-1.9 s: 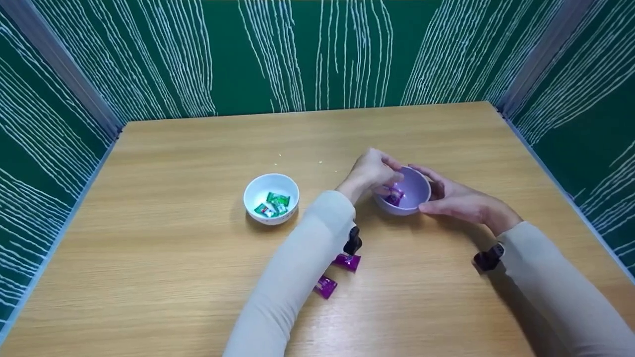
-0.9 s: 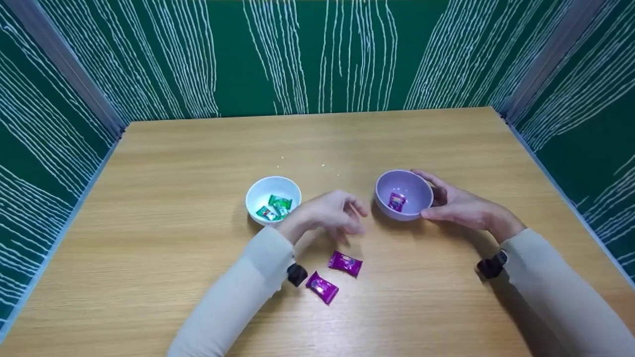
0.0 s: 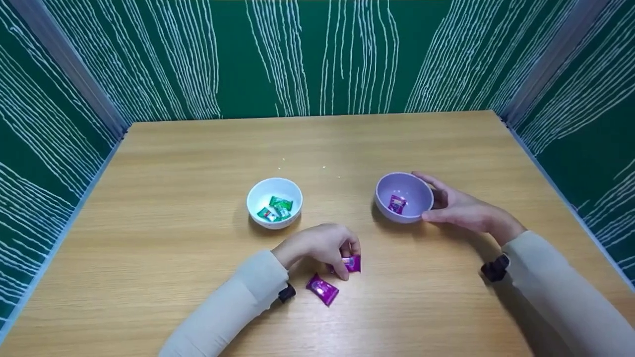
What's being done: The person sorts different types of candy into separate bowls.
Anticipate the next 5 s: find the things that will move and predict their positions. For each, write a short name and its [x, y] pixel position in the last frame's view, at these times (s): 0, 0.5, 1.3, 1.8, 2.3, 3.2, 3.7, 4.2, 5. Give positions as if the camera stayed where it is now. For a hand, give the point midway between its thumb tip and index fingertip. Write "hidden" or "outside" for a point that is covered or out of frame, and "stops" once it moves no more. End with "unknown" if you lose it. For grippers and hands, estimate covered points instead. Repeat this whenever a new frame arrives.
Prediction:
purple wrapped candy: [347, 264] [347, 263] [349, 263] [354, 267] [369, 257] [388, 229] [396, 208] [406, 194] [403, 188]
left hand: [366, 266] [362, 267] [372, 267] [378, 271] [394, 259] [416, 227] [420, 206] [425, 185] [419, 175]

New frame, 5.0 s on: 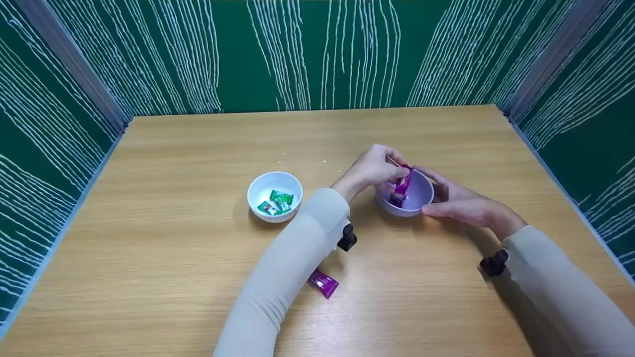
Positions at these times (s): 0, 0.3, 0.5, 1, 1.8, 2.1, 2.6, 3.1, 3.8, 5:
purple wrapped candy: [403, 182] [406, 199] stops
purple wrapped candy: [322, 282] [322, 282] [322, 282] [322, 282] [322, 282] [322, 282] [326, 283] [327, 281] [332, 282] [358, 266]
left hand: [419, 169] [417, 170] [416, 172] [394, 196] [353, 264] [345, 271] [345, 282] [349, 284] [353, 288] [381, 264]

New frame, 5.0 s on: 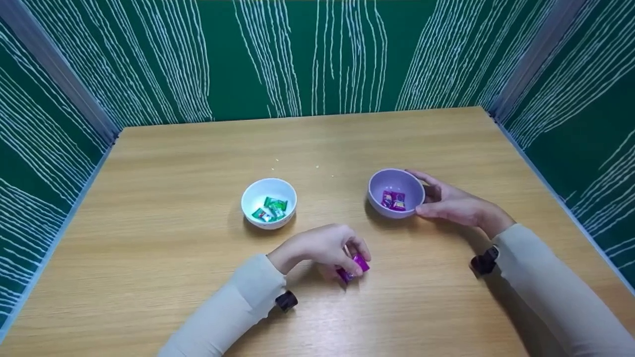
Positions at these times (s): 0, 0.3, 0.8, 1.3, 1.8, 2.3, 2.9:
purple wrapped candy: [353, 269] [362, 260] [368, 237] [383, 214] [393, 188] [387, 183] [382, 183]
left hand: [377, 266] [384, 260] [391, 233] [405, 205] [409, 175] [405, 172] [400, 173]

